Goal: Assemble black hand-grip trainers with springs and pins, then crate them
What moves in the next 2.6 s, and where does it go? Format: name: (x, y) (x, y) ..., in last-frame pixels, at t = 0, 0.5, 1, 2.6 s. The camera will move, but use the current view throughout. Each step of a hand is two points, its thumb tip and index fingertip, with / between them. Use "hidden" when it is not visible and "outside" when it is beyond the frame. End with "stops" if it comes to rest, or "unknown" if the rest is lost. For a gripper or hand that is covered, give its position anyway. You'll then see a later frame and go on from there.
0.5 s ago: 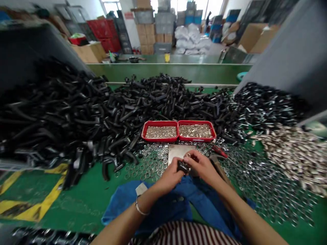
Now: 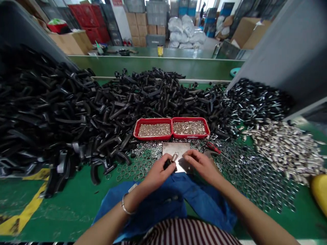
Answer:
black grip handle with metal sleeve: (171, 162) (167, 156) (173, 159) hidden
left hand: (175, 162)/(174, 162) (170, 149)/(169, 154) (174, 153)/(175, 153) unknown
right hand: (188, 158)/(187, 159) (206, 146)/(206, 146) (178, 158)/(178, 158) (201, 145)/(202, 141)

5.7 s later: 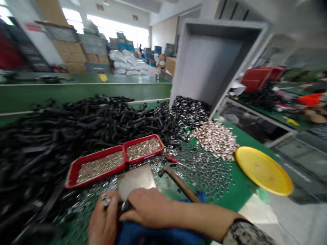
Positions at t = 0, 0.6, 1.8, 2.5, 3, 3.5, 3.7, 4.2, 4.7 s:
black grip handle with metal sleeve: (120, 208) (139, 190) (134, 190) (133, 190) (133, 189) (144, 193) (145, 187) (147, 191) (150, 196)
wooden-handled claw hammer: (179, 182) (179, 182) (182, 185) (165, 178) (160, 176) (173, 180) stops
right hand: (120, 217)/(130, 215) (147, 198)/(151, 200) (169, 174)/(166, 180) (162, 184)/(156, 177) (156, 181)/(160, 188) (145, 182)/(141, 184) (150, 175)/(145, 176) unknown

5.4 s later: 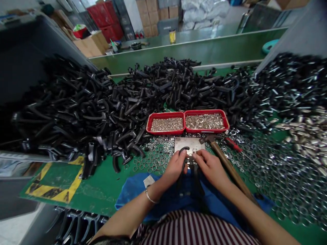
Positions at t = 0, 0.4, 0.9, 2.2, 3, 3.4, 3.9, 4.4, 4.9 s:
black grip handle with metal sleeve: (196, 174) (198, 174) (199, 177) (191, 163) (192, 165) (192, 165) (192, 166) (195, 165) (196, 163)
black grip handle with curved hook: (183, 155) (187, 155) (188, 155) (181, 158) (184, 157) (192, 151) (193, 150) stops
wooden-handled claw hammer: (228, 166) (228, 166) (228, 166) (228, 166) (228, 166) (228, 166) (228, 166) (228, 166) (223, 160)
left hand: (186, 150)/(189, 157) (190, 153)/(193, 159) (191, 152)/(193, 160) (199, 163)/(193, 152) (195, 119)/(194, 121) (191, 144)/(191, 146) (192, 156)/(192, 157) (193, 166)/(194, 157) (192, 164)/(195, 155)
right hand: (194, 155)/(198, 162) (196, 153)/(199, 159) (196, 156)/(199, 163) (196, 147)/(195, 143) (198, 120)/(198, 121) (207, 125)/(206, 120) (199, 145)/(199, 148) (211, 151)/(214, 145) (222, 163)/(219, 156)

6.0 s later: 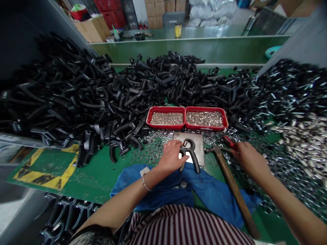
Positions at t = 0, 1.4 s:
red-handled screwdriver: (230, 142) (197, 130)
right hand: (232, 149)/(235, 150) (199, 130)/(192, 134)

